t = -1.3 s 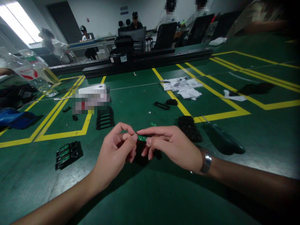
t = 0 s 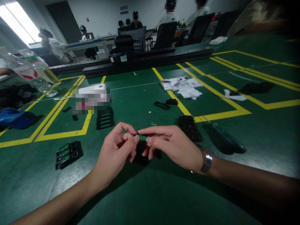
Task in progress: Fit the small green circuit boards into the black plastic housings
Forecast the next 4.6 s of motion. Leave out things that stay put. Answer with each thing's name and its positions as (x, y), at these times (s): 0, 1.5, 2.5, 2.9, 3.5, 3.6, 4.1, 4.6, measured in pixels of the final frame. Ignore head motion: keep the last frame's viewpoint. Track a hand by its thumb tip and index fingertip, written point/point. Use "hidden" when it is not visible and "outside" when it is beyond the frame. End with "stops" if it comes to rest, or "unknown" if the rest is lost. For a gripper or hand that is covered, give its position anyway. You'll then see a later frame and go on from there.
small green circuit board: (143, 138) (144, 137) (145, 144) (144, 144) (144, 141) (144, 140) (144, 137) (144, 139)
left hand: (139, 135)/(134, 135) (140, 137)/(135, 132) (145, 145)/(141, 141) (143, 145)/(140, 142) (142, 142)/(143, 138) (142, 141)/(143, 138) (144, 141)/(144, 137) (142, 138)/(145, 135)
right hand: (144, 141)/(134, 134) (146, 139)/(137, 133) (148, 147)/(137, 131) (146, 147)/(136, 132) (146, 141)/(136, 131) (146, 140)/(136, 131) (145, 136)/(137, 130) (147, 140)/(137, 131)

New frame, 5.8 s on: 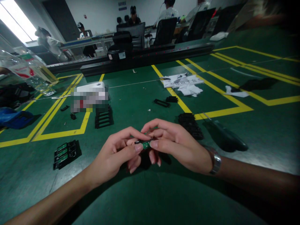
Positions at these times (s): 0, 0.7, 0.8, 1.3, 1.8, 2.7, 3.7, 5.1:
left hand: (141, 145)/(148, 141) (144, 151)/(157, 138) (144, 150)/(156, 137) (142, 145)/(153, 137) (143, 147)/(154, 138) (144, 151)/(152, 141) (142, 150)/(153, 142) (142, 153)/(153, 144)
right hand: (149, 145)/(142, 135) (148, 146)/(138, 138) (148, 144)/(137, 136) (147, 139)/(136, 132) (147, 140)/(136, 132) (146, 145)/(135, 133) (147, 145)/(135, 133) (144, 148)/(133, 135)

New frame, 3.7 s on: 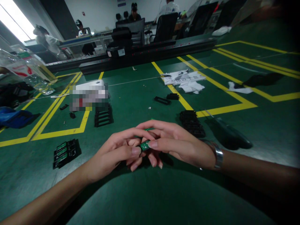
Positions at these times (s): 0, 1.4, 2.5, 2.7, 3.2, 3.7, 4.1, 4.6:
small green circuit board: (145, 146) (144, 147) (140, 151) (137, 153) (138, 150) (136, 152) (135, 153) (135, 157)
black plastic housing: (144, 146) (142, 147) (139, 151) (141, 154) (138, 151) (136, 153) (136, 154) (132, 159)
left hand: (142, 149)/(154, 140) (143, 152)/(154, 142) outside (125, 224)/(135, 216) (112, 211)/(120, 207) (117, 197)/(125, 195) (117, 197)/(124, 193) (114, 183)/(124, 171)
right hand: (147, 144)/(135, 131) (144, 146)/(133, 133) (137, 155)/(133, 149) (135, 158)/(133, 153) (136, 155)/(132, 148) (139, 157)/(132, 145) (138, 157)/(133, 147) (136, 162)/(132, 154)

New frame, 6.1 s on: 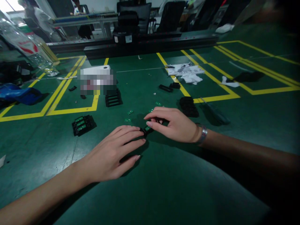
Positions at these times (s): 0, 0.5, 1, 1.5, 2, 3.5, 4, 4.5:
small green circuit board: (147, 128) (146, 127) (147, 129) (149, 130) (148, 129) (138, 142) hidden hidden
black plastic housing: (147, 130) (146, 129) (146, 130) (148, 131) (147, 131) (138, 141) stops
left hand: (137, 157)/(148, 142) (137, 159)/(149, 147) (139, 161)/(152, 148) (139, 162)/(152, 149) (139, 161)/(151, 149) (135, 149)/(138, 138) (135, 146)/(138, 138) (135, 145)/(138, 139)
right hand: (150, 123)/(145, 121) (149, 129)/(145, 124) (148, 134)/(147, 128) (148, 137)/(150, 130) (149, 136)/(148, 129) (142, 151)/(132, 128) (140, 151)/(133, 133) (139, 148)/(133, 137)

